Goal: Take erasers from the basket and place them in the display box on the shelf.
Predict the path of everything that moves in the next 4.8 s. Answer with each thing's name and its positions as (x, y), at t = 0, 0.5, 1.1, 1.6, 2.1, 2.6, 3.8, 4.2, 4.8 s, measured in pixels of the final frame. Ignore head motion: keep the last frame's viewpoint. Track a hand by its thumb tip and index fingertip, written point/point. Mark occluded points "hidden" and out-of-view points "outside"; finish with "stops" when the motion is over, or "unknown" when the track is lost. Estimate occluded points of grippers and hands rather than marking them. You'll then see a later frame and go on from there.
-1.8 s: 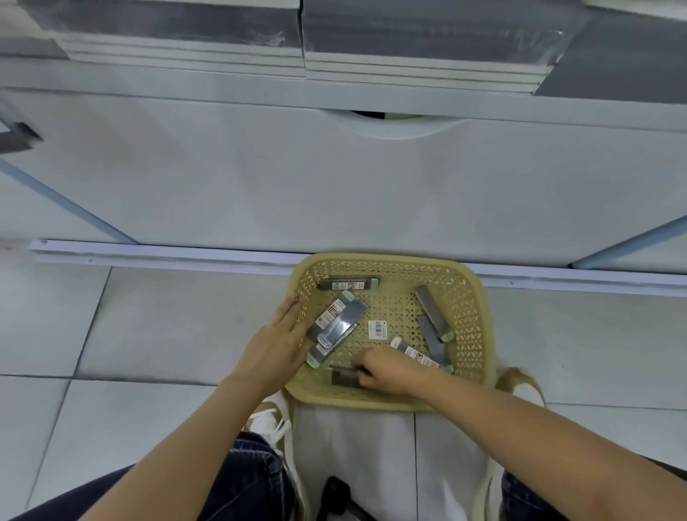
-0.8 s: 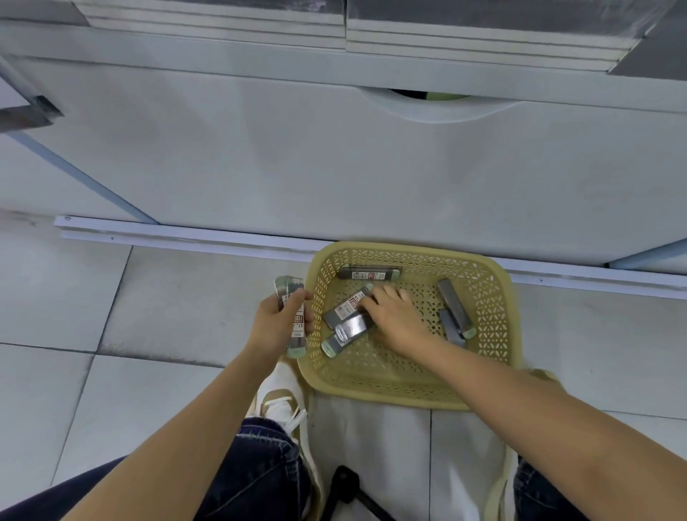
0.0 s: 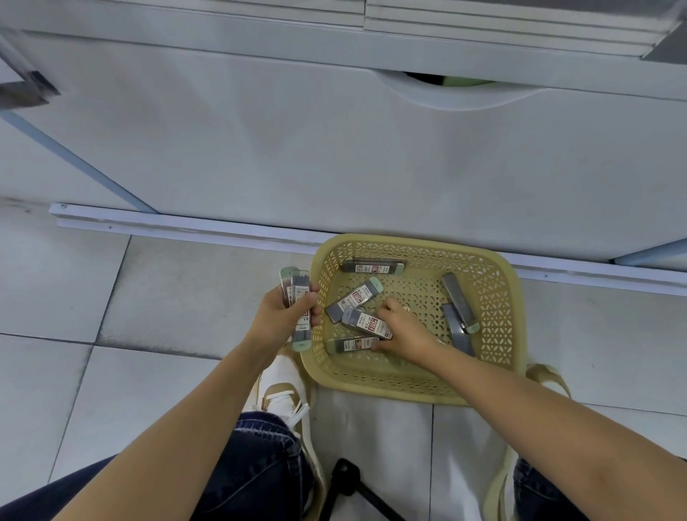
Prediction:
gray eraser case with green cap: (302, 312) (325, 273) (484, 65) hidden hidden hidden hidden hidden hidden
gray eraser case with green cap: (288, 286) (314, 250) hidden hidden hidden hidden hidden hidden hidden
gray eraser case with green cap: (367, 322) (429, 225) outside hidden hidden hidden hidden hidden hidden
gray eraser case with green cap: (354, 345) (400, 259) hidden hidden hidden hidden hidden hidden hidden
left hand: (313, 295)/(319, 293) (355, 249)/(346, 276) outside/(643, 29) unknown
right hand: (369, 345)/(372, 315) (408, 262)/(426, 258) outside unknown

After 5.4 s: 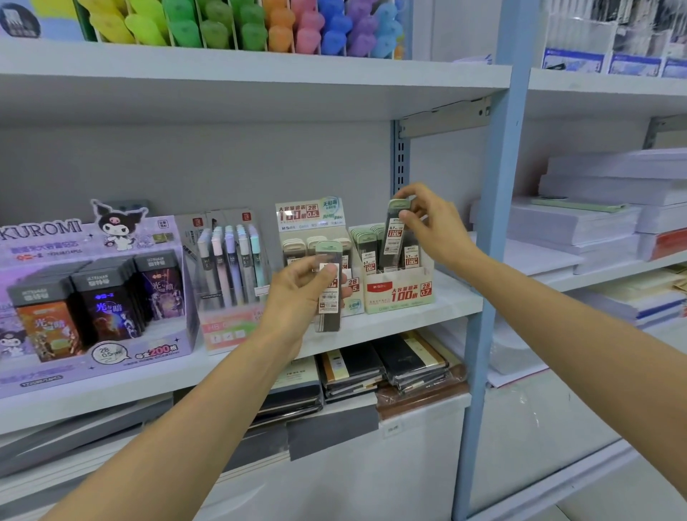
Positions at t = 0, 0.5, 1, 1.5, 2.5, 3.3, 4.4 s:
gray eraser case with green cap: (394, 234) (392, 255) (392, 255) hidden hidden hidden hidden
gray eraser case with green cap: (328, 286) (347, 289) (391, 226) (371, 255) hidden hidden hidden
left hand: (333, 266)/(337, 257) (355, 267)/(343, 269) (367, 306)/(371, 266) (360, 314)/(370, 268) outside outside outside
right hand: (402, 213)/(397, 200) (385, 223)/(380, 212) (407, 203)/(401, 200) (372, 241)/(370, 233) outside outside outside

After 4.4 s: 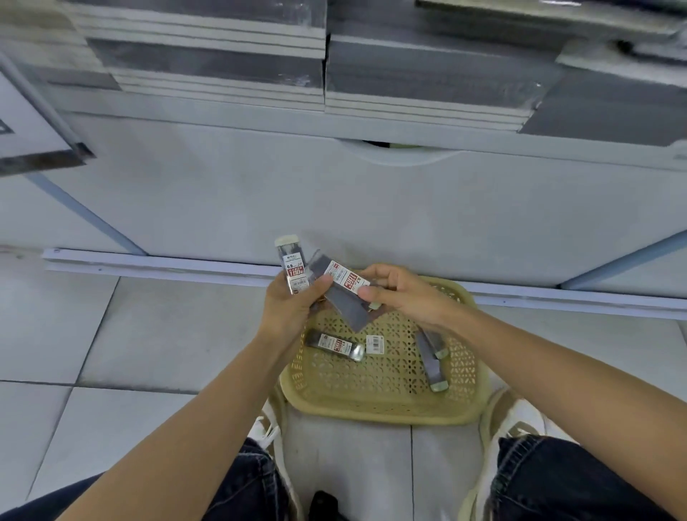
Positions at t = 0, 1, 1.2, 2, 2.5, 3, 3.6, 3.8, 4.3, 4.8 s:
gray eraser case with white cap: (293, 266) (370, 247) (362, 229) (357, 250) (364, 239) (450, 125) hidden hidden hidden hidden
gray eraser case with green cap: (348, 280) (406, 256) (423, 255) (405, 286) (407, 275) (537, 160) hidden hidden hidden hidden
gray eraser case with green cap: (343, 303) (343, 318) (347, 299) (361, 294) (384, 288) (509, 195) hidden hidden hidden hidden
left hand: (330, 278)/(326, 272) (388, 289)/(391, 278) (364, 265)/(384, 258) (369, 262)/(386, 281) (387, 259)/(397, 259) (504, 157)/(501, 149) unknown
right hand: (358, 293)/(349, 283) (414, 235)/(398, 226) (424, 224)/(413, 228) (403, 262)/(398, 266) (405, 251)/(389, 248) (558, 108)/(534, 110) unknown

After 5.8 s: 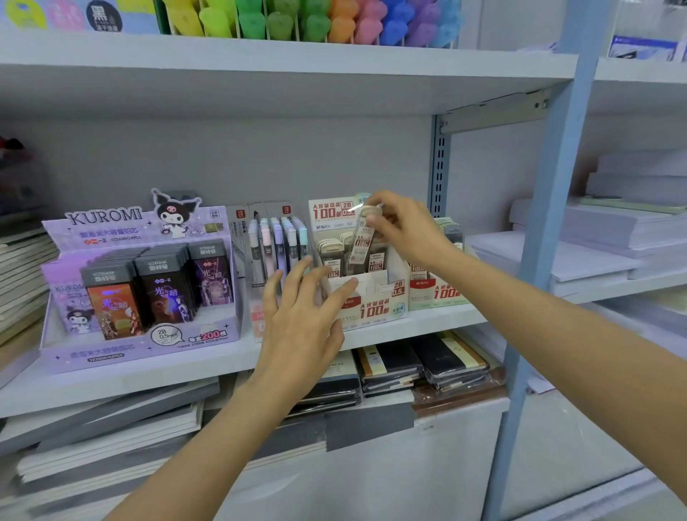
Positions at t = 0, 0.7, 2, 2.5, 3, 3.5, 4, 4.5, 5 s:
gray eraser case with white cap: (363, 238) (354, 260) hidden hidden hidden hidden hidden hidden hidden
gray eraser case with green cap: hidden hidden outside outside outside outside (365, 516) (405, 384) (475, 219)
gray eraser case with green cap: outside outside outside outside outside outside outside (388, 378) (462, 219)
gray eraser case with green cap: outside outside outside outside outside outside outside (362, 390) (378, 302)
left hand: (332, 319)/(345, 280) (329, 331)/(338, 284) outside outside outside outside outside (384, 386)/(383, 372) (386, 281)/(398, 279)
right hand: (367, 215)/(363, 209) (356, 244)/(351, 236) outside outside outside outside (348, 487)/(345, 471) (395, 331)/(381, 344) (477, 184)/(476, 191)

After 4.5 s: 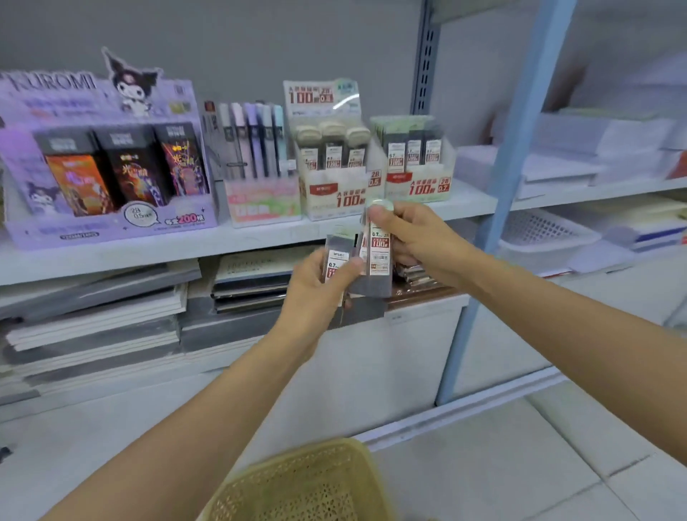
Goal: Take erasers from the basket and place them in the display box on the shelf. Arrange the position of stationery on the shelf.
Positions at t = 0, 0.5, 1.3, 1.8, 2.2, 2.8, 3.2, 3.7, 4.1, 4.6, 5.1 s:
gray eraser case with green cap: (378, 249) (450, 99) (423, 148) hidden hidden hidden hidden hidden hidden hidden hidden
gray eraser case with green cap: (363, 258) (444, 107) hidden hidden hidden hidden hidden hidden hidden hidden hidden
gray eraser case with green cap: (338, 263) (356, 179) (356, 178) (391, 168) (472, 99) (445, 140) (437, 149) stops
left hand: (359, 257)/(359, 248) (364, 160)/(376, 158) (370, 168)/(375, 157) (407, 165)/(393, 154) (407, 191)/(412, 146) (395, 206)/(404, 160) (395, 206)/(404, 158) (279, 218)/(259, 171) (243, 212)/(228, 158) (211, 236)/(209, 206) (226, 226)/(220, 190)
right hand: (370, 208)/(358, 222) (463, 60)/(460, 71) (415, 131)/(415, 123) (403, 134)/(392, 133) (494, 67)/(486, 67) (447, 118)/(438, 123) (433, 138)/(433, 118) (322, 185)/(318, 155) (309, 192)/(314, 181) (277, 180)/(267, 157) (280, 165)/(271, 150)

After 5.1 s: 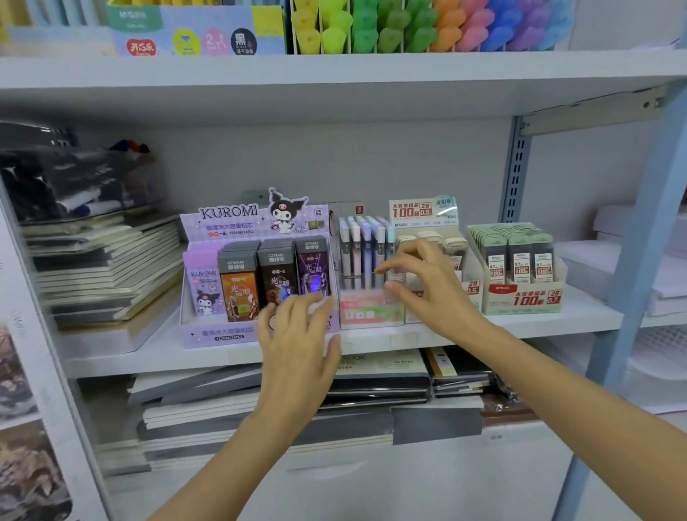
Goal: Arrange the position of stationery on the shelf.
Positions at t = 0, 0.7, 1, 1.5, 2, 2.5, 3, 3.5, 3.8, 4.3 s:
left hand: (332, 335)/(330, 301) (231, 270)/(197, 228) (230, 276)/(194, 229) (249, 279)/(218, 219) (260, 280)/(245, 231) (359, 290)/(363, 263) (362, 253)/(350, 210) (354, 247)/(349, 209) (363, 247)/(353, 206) (393, 307)/(394, 271)
right hand: (386, 281)/(379, 266) (266, 253)/(269, 225) (267, 256)/(286, 222) (268, 267)/(270, 228) (281, 262)/(276, 224) (382, 245)/(373, 217) (380, 245)/(374, 209) (367, 252)/(362, 213) (382, 238)/(374, 207) (441, 294)/(432, 293)

